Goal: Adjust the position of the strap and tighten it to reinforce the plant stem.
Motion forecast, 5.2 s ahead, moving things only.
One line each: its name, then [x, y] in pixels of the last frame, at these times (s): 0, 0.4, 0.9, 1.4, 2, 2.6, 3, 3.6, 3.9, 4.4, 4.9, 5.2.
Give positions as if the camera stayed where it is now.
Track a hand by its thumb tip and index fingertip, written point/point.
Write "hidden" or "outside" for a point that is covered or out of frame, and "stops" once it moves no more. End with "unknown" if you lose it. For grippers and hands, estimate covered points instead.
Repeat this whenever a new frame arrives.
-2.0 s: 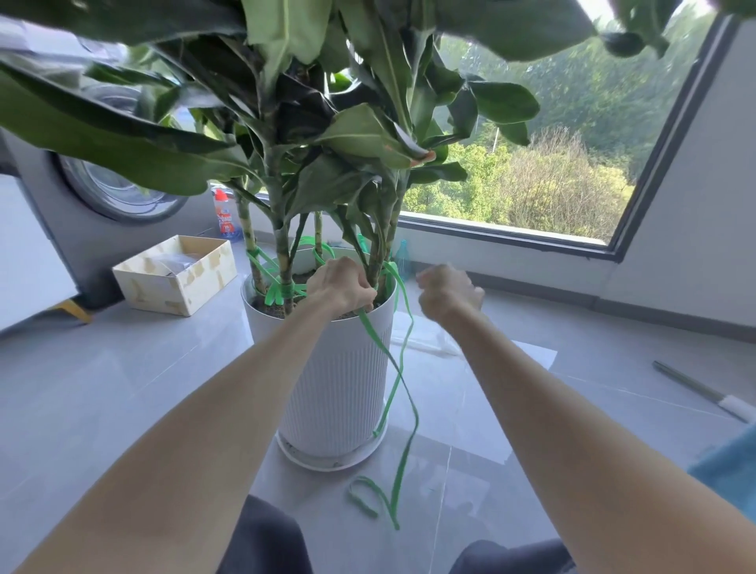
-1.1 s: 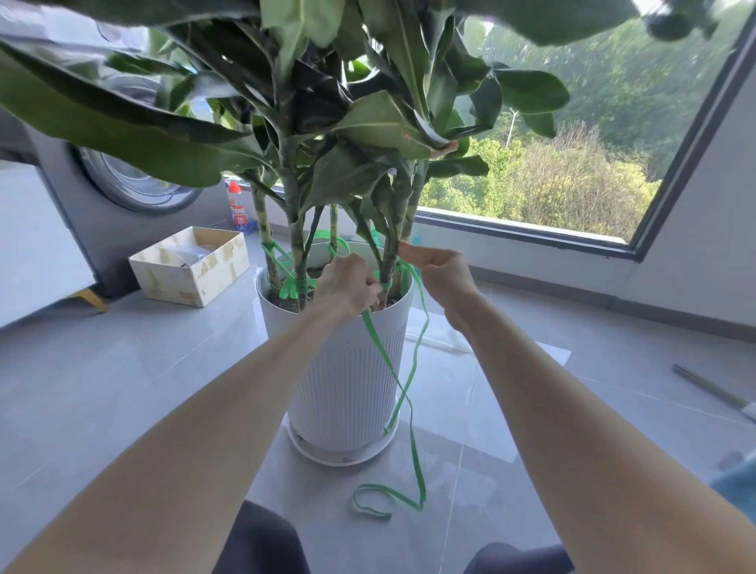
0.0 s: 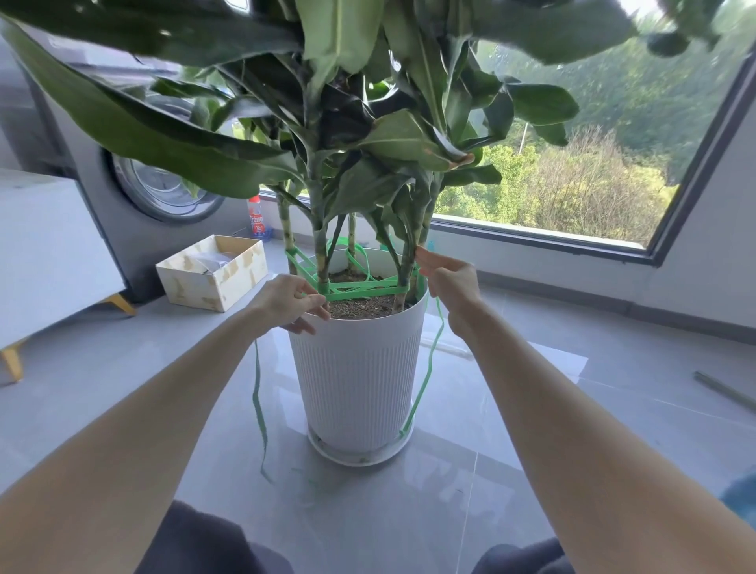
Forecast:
left hand: [325, 297]/[322, 304] [320, 294]/[310, 300] [318, 294]/[312, 297] [315, 294]/[311, 296] [314, 294]/[311, 296] [317, 292]/[316, 292] [322, 290]/[315, 283] [323, 284]/[315, 282] [324, 284]/[324, 279] [321, 291]/[334, 291] [324, 289]/[324, 292] [319, 290]/[328, 290]
right hand: [431, 286]/[415, 252] [430, 291]/[414, 254] [428, 296]/[410, 255] [427, 297]/[409, 255] [426, 292]/[414, 254] [416, 285]/[415, 256] [417, 286]/[417, 256] [422, 290]/[416, 256] [421, 289]/[416, 256] [423, 289]/[416, 255] [433, 286]/[420, 260] [434, 295]/[416, 275]

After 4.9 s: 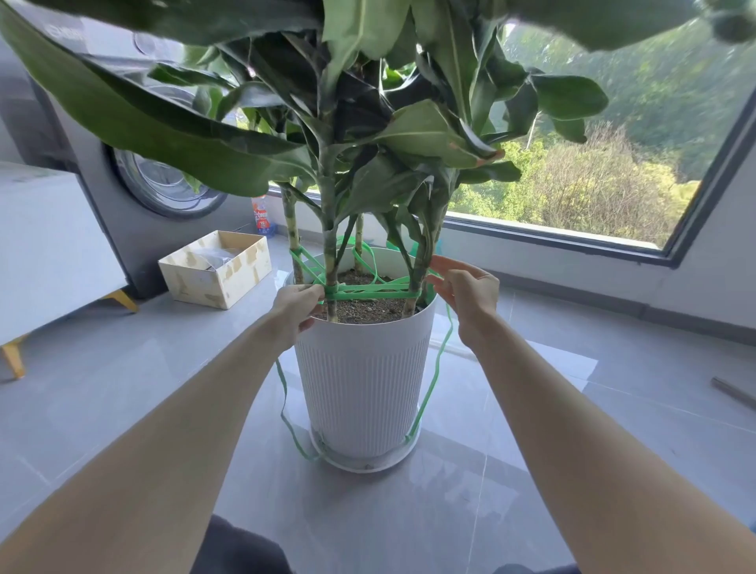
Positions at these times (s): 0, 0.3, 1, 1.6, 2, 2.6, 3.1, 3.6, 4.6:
left hand: [329, 291]/[329, 295] [324, 293]/[334, 293] [319, 293]/[313, 294] [333, 292]/[341, 288] [352, 279]/[352, 281] [343, 282]/[344, 285] [322, 296]/[333, 287] [317, 291]/[322, 284] [334, 289]/[314, 276]
right hand: [445, 290]/[432, 262] [445, 299]/[427, 277] [397, 267]/[386, 268] [386, 281]/[369, 276] [380, 285]/[367, 277] [378, 289]/[370, 293] [390, 282]/[375, 280] [413, 256]/[414, 272] [449, 277]/[447, 290]

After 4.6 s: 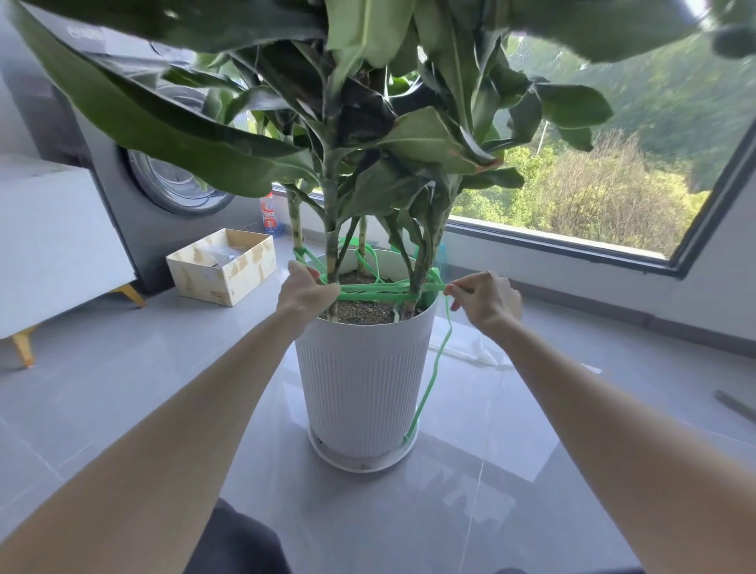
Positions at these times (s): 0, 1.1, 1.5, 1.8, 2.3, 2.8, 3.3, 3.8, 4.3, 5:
left hand: [334, 289]/[316, 276] [343, 297]/[332, 275] [343, 297]/[333, 275] [342, 297]/[332, 274] [342, 298]/[331, 275] [342, 296]/[332, 273] [342, 296]/[332, 273] [342, 295]/[331, 272] [342, 295]/[331, 272] [334, 303]/[302, 274]
right hand: [448, 280]/[446, 293] [424, 305]/[413, 297] [422, 288]/[412, 285] [425, 280]/[417, 282] [431, 287]/[424, 291] [435, 288]/[429, 286] [437, 294]/[430, 286] [438, 293]/[430, 286] [428, 288]/[428, 296] [439, 317]/[437, 323]

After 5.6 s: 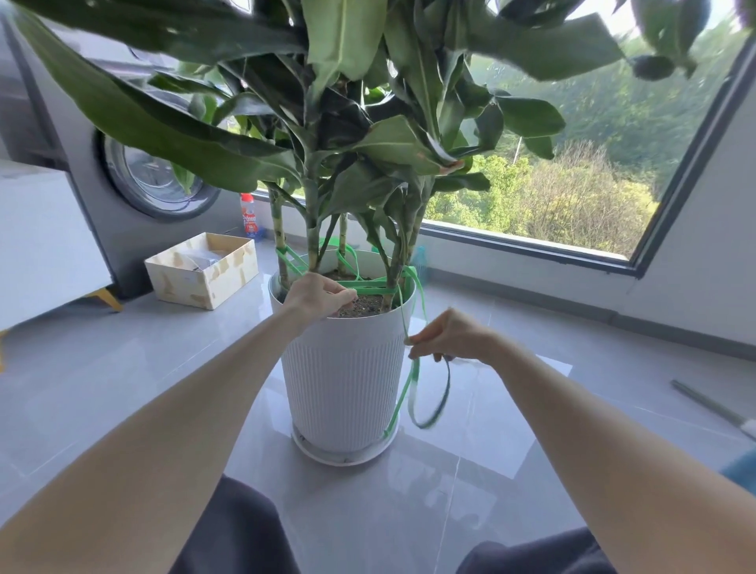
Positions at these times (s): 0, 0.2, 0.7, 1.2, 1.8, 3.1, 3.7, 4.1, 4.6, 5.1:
green plant tie strap: [372, 286] [382, 286] [400, 287] [386, 287] [370, 289] [352, 287] [347, 287] [344, 287] [336, 287] [318, 287]
left hand: [354, 292]/[352, 303] [379, 290]/[374, 303] [402, 303]/[397, 306] [385, 300]/[386, 309] [356, 300]/[353, 308] [307, 292]/[308, 301] [296, 292]/[292, 297] [298, 289]/[295, 293] [300, 286]/[297, 287] [298, 285]/[297, 286]
right hand: [412, 355]/[409, 346] [405, 359]/[399, 355] [405, 372]/[394, 367] [441, 348]/[420, 334] [420, 317]/[404, 287] [391, 294]/[395, 284] [389, 284]/[381, 279] [382, 285]/[377, 287] [362, 286]/[361, 285] [330, 285]/[330, 286]

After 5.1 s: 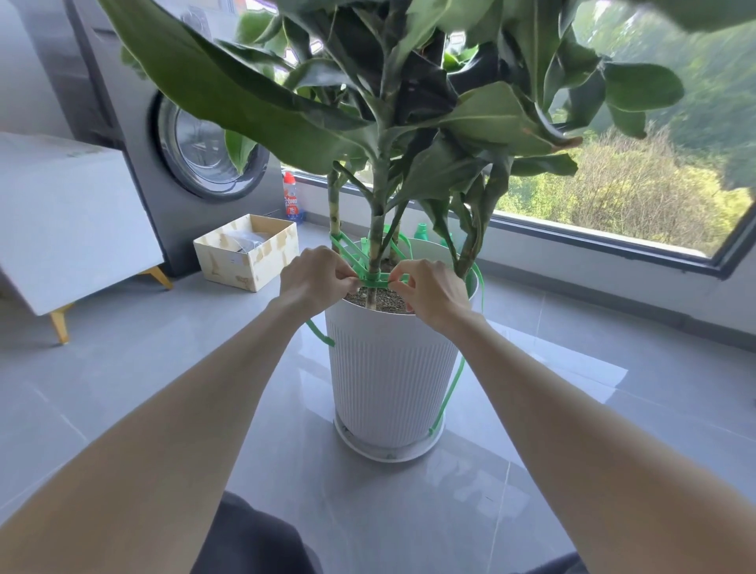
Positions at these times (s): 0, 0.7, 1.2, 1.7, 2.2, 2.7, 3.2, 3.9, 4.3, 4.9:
green plant tie strap: [380, 281] [380, 281] [387, 280] [397, 281] [405, 281] [413, 281] stops
left hand: [359, 277]/[357, 278] [361, 275]/[361, 272] [366, 277]/[360, 271] [369, 277]/[359, 274] [371, 282]/[369, 284] [364, 295]/[367, 290] [359, 298]/[370, 294] [317, 281]/[324, 269] [321, 279]/[325, 267] [337, 274]/[356, 267]
right hand: [393, 279]/[392, 279] [391, 280]/[387, 276] [409, 280]/[405, 274] [425, 276]/[423, 271] [443, 279]/[440, 277] [450, 279]/[449, 278] [472, 283]/[468, 298] [487, 292]/[468, 279] [479, 294]/[463, 280] [484, 279]/[469, 269]

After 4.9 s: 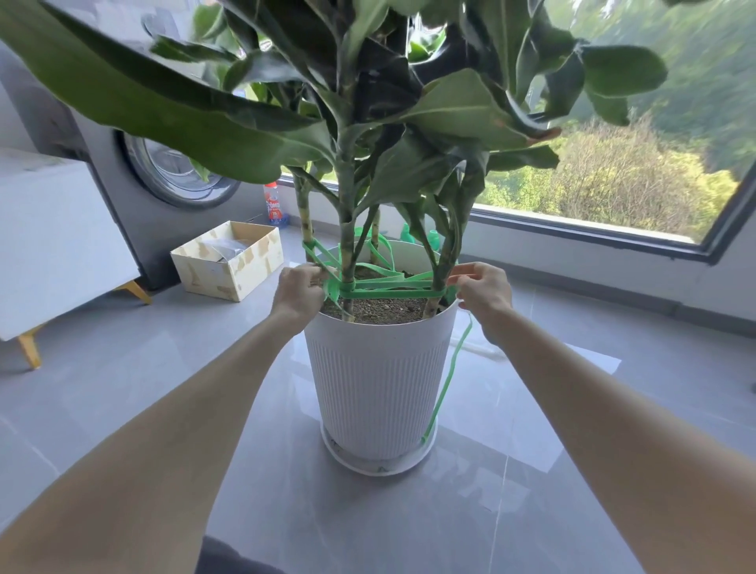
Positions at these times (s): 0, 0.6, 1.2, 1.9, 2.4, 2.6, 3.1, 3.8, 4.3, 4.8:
left hand: [309, 286]/[331, 277] [334, 297]/[355, 270] [340, 301]/[356, 273] [342, 300]/[355, 298] [349, 301]/[354, 305] [358, 295]/[358, 303] [356, 292]/[356, 294] [356, 289]/[356, 293] [357, 291]/[358, 297] [356, 289]/[358, 301]
right hand: [465, 283]/[449, 274] [441, 286]/[423, 276] [437, 280]/[424, 286] [448, 276]/[449, 282] [465, 273]/[456, 276] [477, 274]/[463, 284] [472, 280]/[461, 297] [482, 280]/[467, 293] [484, 308]/[462, 305] [493, 291]/[485, 313]

